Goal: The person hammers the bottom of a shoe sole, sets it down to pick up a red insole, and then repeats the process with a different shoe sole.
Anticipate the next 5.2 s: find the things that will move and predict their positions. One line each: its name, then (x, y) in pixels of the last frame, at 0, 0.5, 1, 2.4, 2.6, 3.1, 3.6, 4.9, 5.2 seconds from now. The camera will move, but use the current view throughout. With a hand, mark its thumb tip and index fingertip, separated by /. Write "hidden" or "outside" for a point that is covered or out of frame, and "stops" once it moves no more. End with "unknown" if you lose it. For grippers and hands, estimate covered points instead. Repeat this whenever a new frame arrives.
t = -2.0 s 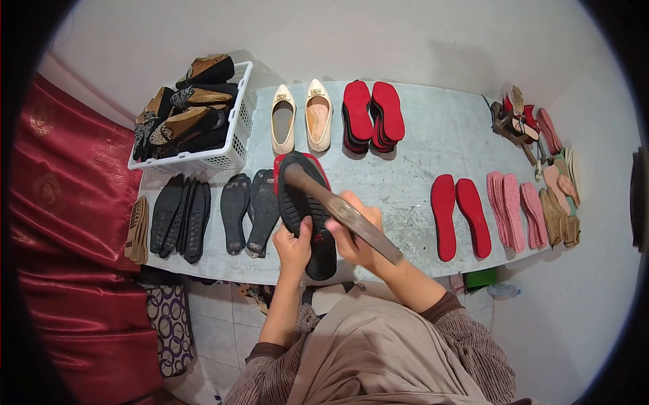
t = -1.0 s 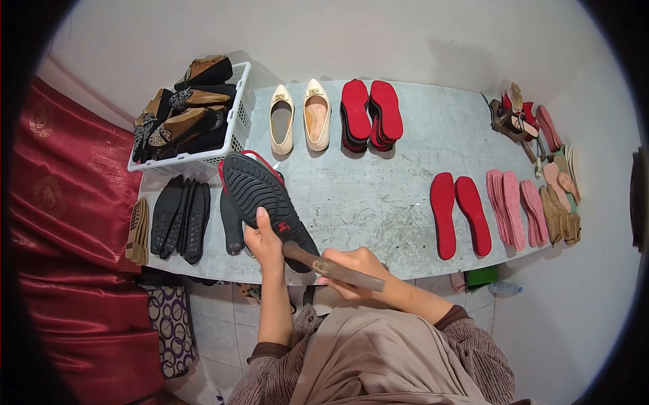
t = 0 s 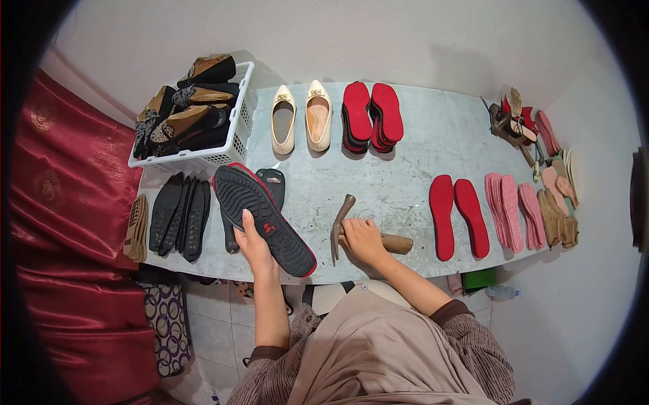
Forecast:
black sole with red insole attached: (264, 220) (269, 215) (297, 218) (360, 113) stops
red insole: (472, 218) (472, 218) (472, 218) (472, 218) (472, 218) (472, 218) (472, 218) (407, 190) (310, 193)
left hand: (242, 212)/(247, 201) (251, 206)/(253, 197) (274, 205)/(262, 191) (353, 75)/(345, 73) (359, 77)/(352, 74) (358, 85)/(350, 80) (362, 80)/(352, 68) (229, 252)/(227, 246) (180, 255)/(180, 250)
right hand: (341, 236)/(347, 227) (319, 266)/(306, 258) (340, 256)/(323, 254) (378, 144)/(373, 146) (367, 132)/(368, 136) (366, 130)/(377, 128) (381, 149)/(386, 143) (392, 199)/(396, 189) (288, 211)/(299, 188)

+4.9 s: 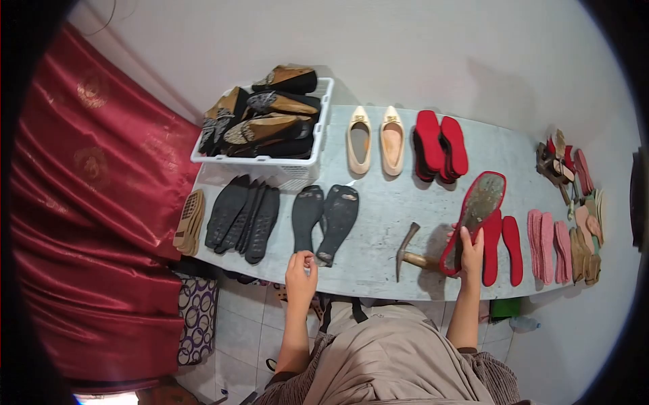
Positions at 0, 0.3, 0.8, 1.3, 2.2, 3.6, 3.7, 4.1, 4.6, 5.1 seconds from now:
red insole: (473, 222) (397, 217) (374, 236) (353, 225) (327, 218) (298, 205) (286, 208) (285, 219) (300, 226) (355, 236)
black ribbed sole with red logo: hidden hidden hidden (240, 209) (298, 204) (283, 219) (275, 220) (276, 221) (295, 228) (356, 235)
left hand: (312, 261)/(311, 256) (249, 257)/(249, 252) (260, 246)/(254, 234) (235, 234)/(237, 223) (297, 244)/(286, 212) (256, 201)/(293, 190) (246, 197)/(293, 182) (254, 191)/(292, 181) (269, 197)/(303, 185) (350, 222)/(357, 220)
right hand: (463, 229)/(465, 221) (381, 232)/(390, 212) (355, 245)/(368, 229) (337, 230)/(345, 219) (322, 215)/(313, 209) (279, 230)/(282, 220) (274, 231)/(276, 223) (275, 240)/(276, 227) (300, 253)/(294, 236) (365, 259)/(360, 256)

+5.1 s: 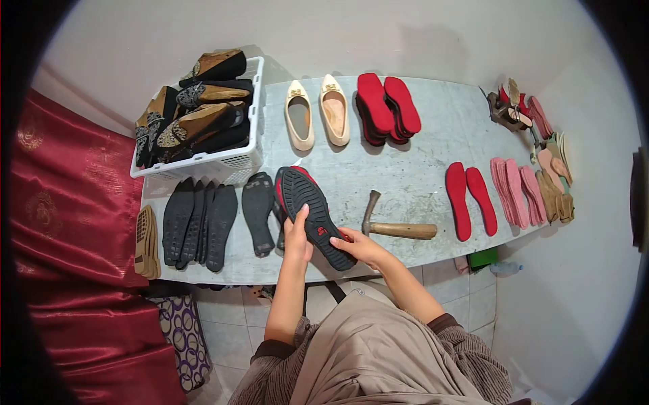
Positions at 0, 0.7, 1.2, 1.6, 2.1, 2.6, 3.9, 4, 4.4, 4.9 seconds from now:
hammer with wooden handle: (391, 229) (391, 229) (386, 221) (414, 208) (404, 212) (404, 203) (371, 244) (374, 245) (380, 241) (399, 216)
red insole: (313, 218) (351, 217) (337, 214) (348, 212) (354, 220) (356, 220) (317, 217) (317, 219) (326, 217) (356, 218)
black ribbed sole with red logo: (314, 218) (353, 218) (338, 214) (351, 212) (356, 220) (358, 221) (319, 217) (319, 219) (328, 218) (358, 218)
left hand: (305, 205)/(311, 201) (336, 206)/(342, 204) (326, 202)/(327, 202) (343, 203)/(341, 211) (351, 208)/(347, 218) (351, 207)/(348, 221) (308, 206)/(307, 209) (302, 208)/(304, 207) (315, 209)/(318, 213) (351, 208)/(347, 222)
right hand: (330, 241)/(324, 239) (374, 239)/(377, 234) (389, 230)/(395, 217) (399, 219)/(405, 204) (392, 214)/(400, 211) (399, 215)/(402, 206) (378, 252)/(378, 241) (379, 249)/(380, 242) (382, 246)/(384, 242) (392, 223)/(393, 216)

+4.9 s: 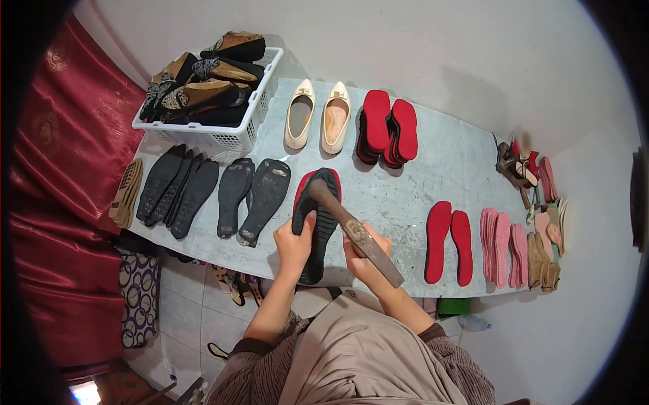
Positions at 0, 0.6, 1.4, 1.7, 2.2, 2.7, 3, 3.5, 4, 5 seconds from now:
hammer with wooden handle: (358, 235) (335, 247) (349, 235) (329, 255) (321, 269) (332, 276) (339, 269) (390, 232) (354, 254) (350, 250)
red insole: (314, 225) (315, 227) (304, 218) (287, 212) (265, 206) (257, 206) (281, 213) (318, 226) (325, 225) (294, 216)
black ribbed sole with red logo: (316, 226) (317, 228) (306, 219) (288, 213) (265, 208) (257, 208) (282, 215) (320, 227) (327, 226) (296, 217)
left hand: (311, 213)/(305, 226) (315, 214)/(304, 228) (294, 203)/(299, 206) (273, 197)/(282, 199) (246, 192)/(256, 187) (233, 194)/(244, 189) (262, 200)/(273, 197) (308, 215)/(309, 231) (321, 216)/(312, 227) (286, 203)/(289, 210)
right hand: (345, 240)/(347, 231) (336, 257)/(337, 251) (348, 246)/(351, 239) (331, 265)/(336, 256) (329, 282)/(330, 271) (336, 290)/(334, 281) (335, 281)/(338, 271) (362, 237)/(366, 232) (345, 263)/(349, 250) (346, 264)/(347, 253)

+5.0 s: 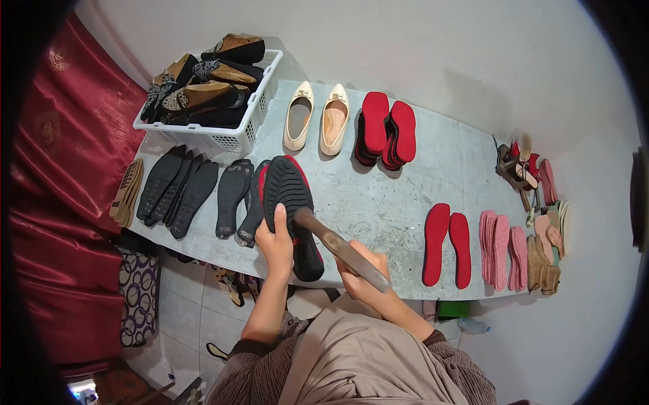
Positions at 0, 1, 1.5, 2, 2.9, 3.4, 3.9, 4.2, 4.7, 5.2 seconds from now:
hammer with wooden handle: (345, 251) (323, 273) (327, 288) (355, 266) (376, 249) (399, 235) (362, 261) (342, 275) (337, 272) (353, 232)
red insole: (290, 217) (258, 208) (253, 209) (288, 214) (314, 225) (320, 233) (294, 223) (285, 219) (265, 217) (262, 217)
black ribbed sole with red logo: (292, 218) (258, 210) (255, 211) (287, 216) (318, 227) (323, 234) (295, 224) (286, 220) (267, 217) (259, 220)
left hand: (282, 204)/(285, 211) (234, 196)/(244, 191) (230, 200)/(240, 194) (269, 203)/(279, 203) (313, 218)/(306, 227) (318, 223)/(314, 231) (284, 206)/(289, 219) (270, 205)/(279, 209) (247, 203)/(259, 203) (236, 205)/(247, 201)
right hand: (340, 265)/(341, 254) (331, 287)/(329, 276) (330, 293)/(328, 286) (340, 273)/(344, 265) (356, 247)/(358, 247) (366, 239)/(368, 238) (352, 264)/(353, 260) (332, 277)/(335, 274) (331, 286)/(330, 277) (349, 238)/(359, 239)

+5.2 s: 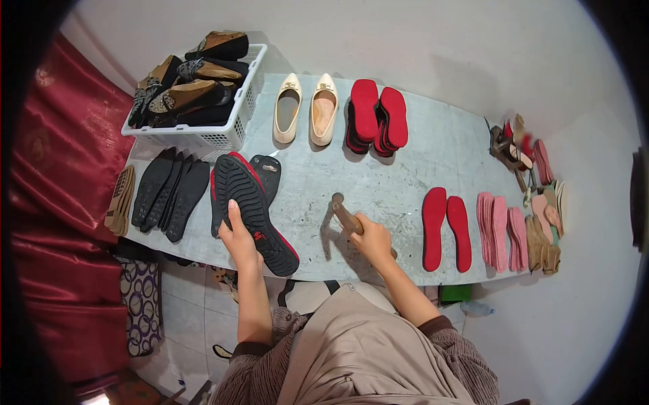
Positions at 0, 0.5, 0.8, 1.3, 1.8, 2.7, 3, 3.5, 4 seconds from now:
hammer with wooden handle: (350, 222) (337, 239) (342, 241) stops
red insole: (256, 213) (287, 219) (306, 217) (322, 215) (335, 198) (397, 119) stops
black ribbed sole with red logo: (253, 216) (277, 218) (294, 215) (312, 215) hidden hidden hidden hidden hidden
red insole: (433, 228) (433, 228) (433, 228) (433, 228) (433, 228) (433, 228) (433, 228) (433, 228) (436, 208)
left hand: (229, 203)/(240, 198) (255, 198)/(263, 193) (272, 193)/(283, 188) (292, 197)/(284, 191) (324, 173)/(318, 169) (391, 107)/(382, 96) (394, 96)/(394, 90) (396, 106)/(395, 94) (269, 232)/(265, 224)
right hand: (346, 228)/(357, 228) (328, 247)/(339, 233) (331, 225)/(306, 248) (325, 234)/(322, 265) (357, 229)/(353, 230) (409, 133)/(415, 131) (405, 133)/(415, 128) (429, 192)/(457, 185) (431, 226)/(444, 218)

